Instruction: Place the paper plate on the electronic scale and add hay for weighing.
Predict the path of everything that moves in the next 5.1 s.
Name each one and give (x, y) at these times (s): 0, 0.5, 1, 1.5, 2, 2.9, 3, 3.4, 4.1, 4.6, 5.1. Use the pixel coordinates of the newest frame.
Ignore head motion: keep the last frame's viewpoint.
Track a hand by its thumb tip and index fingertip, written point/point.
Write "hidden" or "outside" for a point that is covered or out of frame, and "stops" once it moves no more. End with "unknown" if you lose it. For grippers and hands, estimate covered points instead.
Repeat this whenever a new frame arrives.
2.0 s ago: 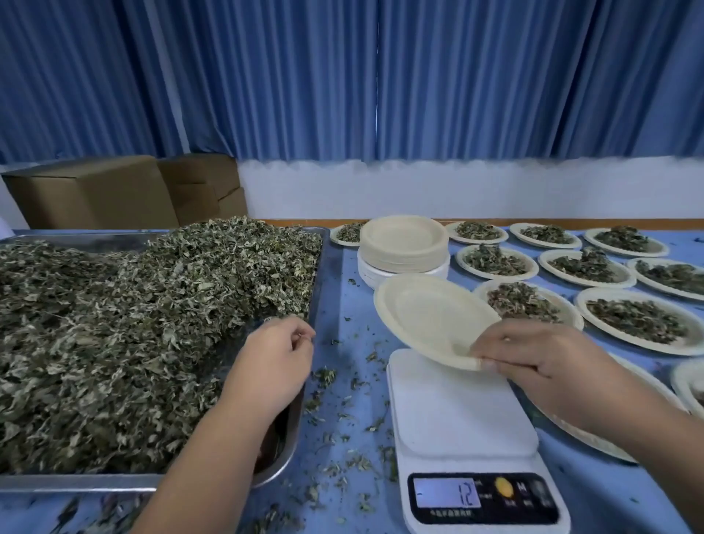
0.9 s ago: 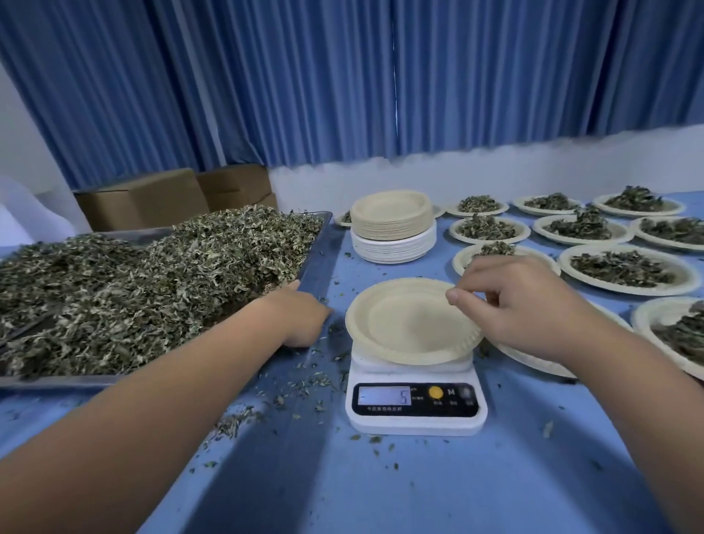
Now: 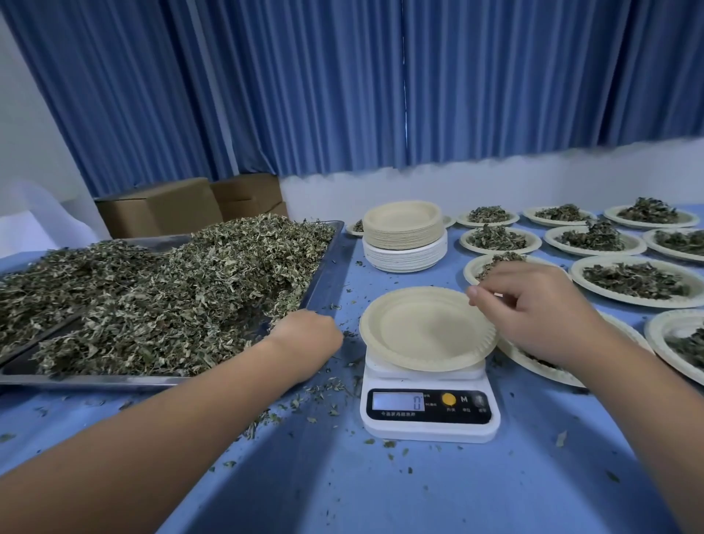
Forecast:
handful of hay: hidden hidden hidden (259, 345) (255, 350) (246, 359) (241, 351) (314, 269) (419, 329) stops
left hand: (304, 337)/(313, 345) (374, 283)/(389, 245) (313, 273)/(301, 283) (302, 288)/(285, 327) (291, 333)/(287, 339) (279, 338)/(256, 362) (274, 322)/(263, 344) (340, 223)/(333, 251) (426, 289)/(425, 281) (248, 339)/(224, 354) (291, 325)/(266, 357)
right hand: (470, 289)/(476, 312) (482, 285)/(493, 308) (485, 283)/(493, 307) (485, 281)/(497, 307) (478, 288)/(496, 311) (479, 289)/(494, 313) (480, 287)/(494, 313) (483, 285)/(496, 311) (482, 286)/(494, 313) (478, 289)/(487, 315) (479, 289)/(486, 315)

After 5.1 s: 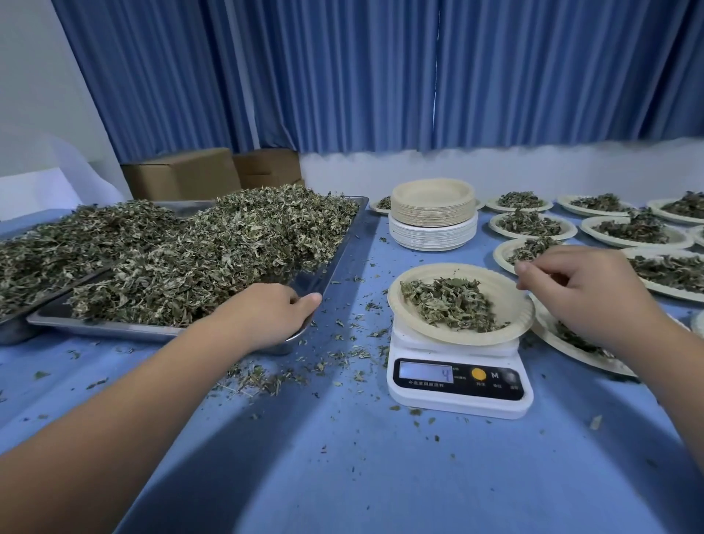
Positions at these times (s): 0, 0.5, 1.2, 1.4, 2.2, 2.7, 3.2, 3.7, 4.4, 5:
beige paper plate: (461, 304) (461, 304) (461, 304) (461, 304) (461, 304) (461, 304) (461, 304) (458, 304) (479, 257) outside
small handful of hay: hidden hidden hidden hidden (425, 245) (457, 278) (457, 278) (457, 279) (481, 235) outside
left hand: (318, 291)/(290, 321) (332, 307)/(295, 325) (327, 301)/(290, 329) (318, 299)/(283, 323) (445, 192)/(427, 227) (448, 201)/(460, 226) (364, 258)/(373, 261) (398, 281)/(386, 270) (414, 261)/(433, 257) (608, 238)/(626, 221)
right hand: (519, 266)/(524, 294) (518, 267)/(519, 293) (518, 268)/(522, 295) (520, 268)/(524, 295) (526, 262)/(529, 288) (522, 262)/(531, 290) (518, 258)/(544, 296) (524, 279)/(529, 297) (535, 251)/(533, 252) outside

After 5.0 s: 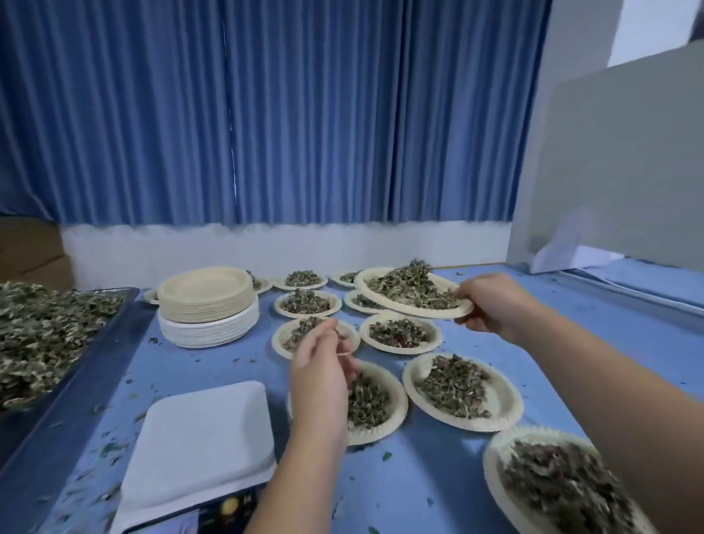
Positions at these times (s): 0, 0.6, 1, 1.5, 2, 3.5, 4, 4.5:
beige paper plate: (414, 293) (492, 332) (483, 332) (474, 336) (474, 336) hidden hidden hidden
beige paper plate: (205, 285) (205, 285) (205, 285) (205, 285) (205, 285) (188, 286) (191, 277) (165, 327)
small handful of hay: (415, 274) (497, 320) (487, 320) hidden hidden hidden hidden hidden
left hand: (330, 329)/(339, 313) (332, 348)/(343, 331) (327, 345)/(342, 332) (321, 343)/(334, 329) (85, 354)/(111, 351) outside outside outside
right hand: (457, 296)/(455, 301) (538, 347)/(534, 351) (521, 341)/(528, 342) (487, 326)/(486, 333) (311, 304)/(311, 308) (200, 297)/(208, 304) (194, 275)/(202, 285) (194, 345)/(189, 350)

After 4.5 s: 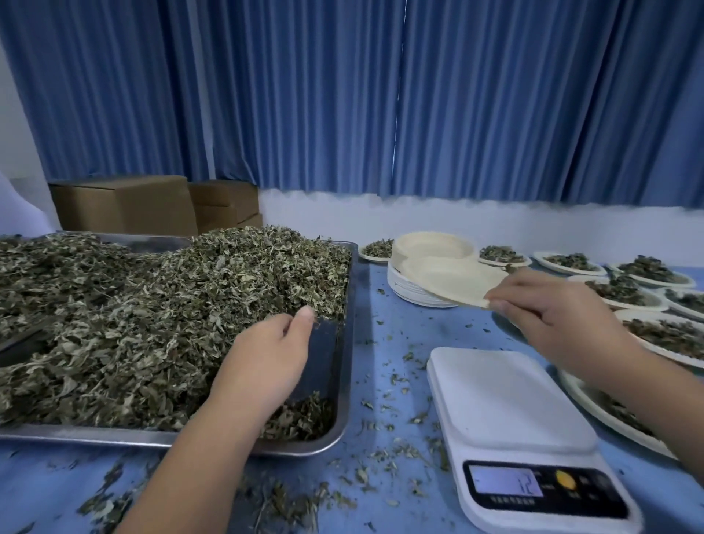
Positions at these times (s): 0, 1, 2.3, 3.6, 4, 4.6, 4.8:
beige paper plate: (460, 281) (509, 385) stops
handful of hay: (297, 418) (297, 418) hidden hidden (307, 397) (531, 329) (531, 365)
left hand: (306, 300)/(310, 338) (267, 358)/(230, 366) (364, 379)/(332, 410) (347, 363)/(315, 382) (332, 342)/(317, 366) (569, 297)/(531, 332) (591, 342)/(547, 346)
right hand: (495, 304)/(485, 308) (570, 389)/(563, 408) (599, 377)/(579, 399) (589, 363)/(583, 393) (590, 360)/(593, 391) (599, 354)/(597, 382) (599, 352)/(602, 380)

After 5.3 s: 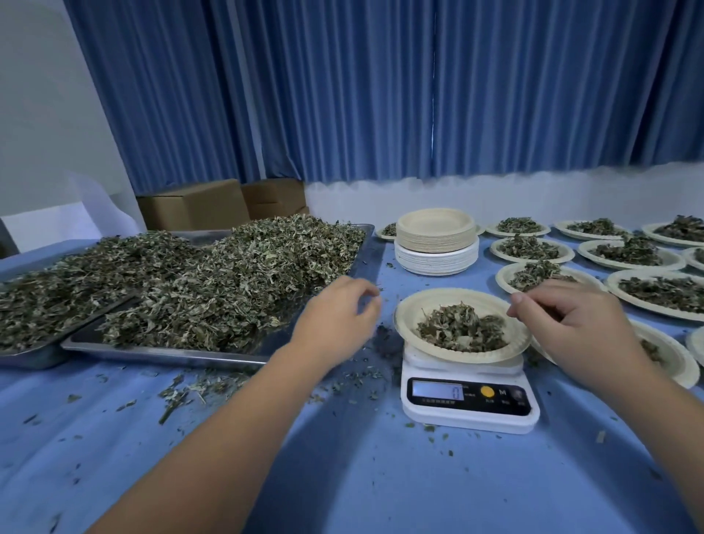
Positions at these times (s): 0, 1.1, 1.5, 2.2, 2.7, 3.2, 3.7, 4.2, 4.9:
handful of hay: hidden (291, 326) (298, 337) (298, 346) (299, 344) (300, 342) (301, 339) (331, 296) (461, 287)
left hand: (378, 294)/(378, 290) (299, 315)/(273, 302) (312, 303)/(305, 305) (324, 324)/(321, 327) (330, 321)/(321, 317) (336, 348)/(304, 363) (324, 332)/(302, 352) (357, 263)/(346, 289) (470, 242)/(481, 258)

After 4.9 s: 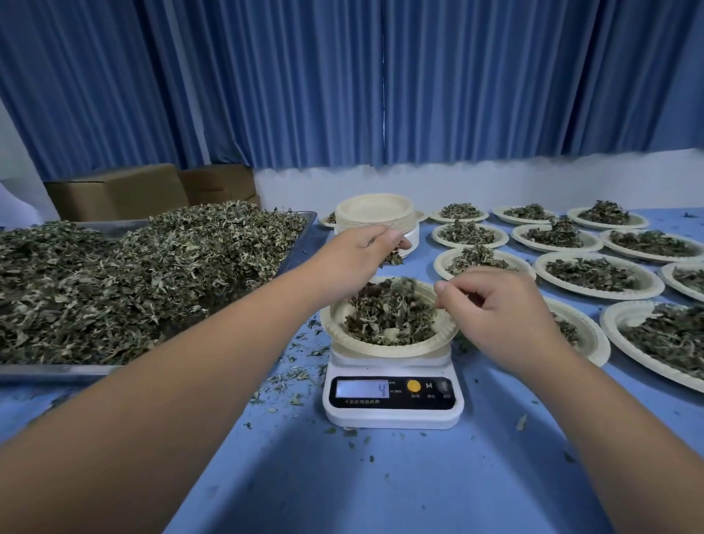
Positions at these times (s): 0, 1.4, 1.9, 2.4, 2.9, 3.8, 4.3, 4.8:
beige paper plate: (389, 316) (389, 316) (393, 316) (394, 290) (611, 259) outside outside outside
handful of hay: (391, 320) (391, 320) (390, 321) (394, 292) (634, 260) outside outside hidden
handful of hay: (389, 275) (382, 304) (386, 302) (391, 273) (630, 241) outside outside hidden
left hand: (397, 227)/(410, 244) (250, 291)/(238, 277) (328, 299)/(313, 280) (333, 285)/(346, 273) (547, 256)/(519, 229) (567, 323)/(583, 330) (534, 290)/(566, 289) (249, 274)/(255, 280)
right hand: (438, 283)/(443, 310) (458, 275)/(452, 301) (461, 300)/(456, 323) (465, 287)/(456, 284) outside outside outside (503, 229)/(499, 241)

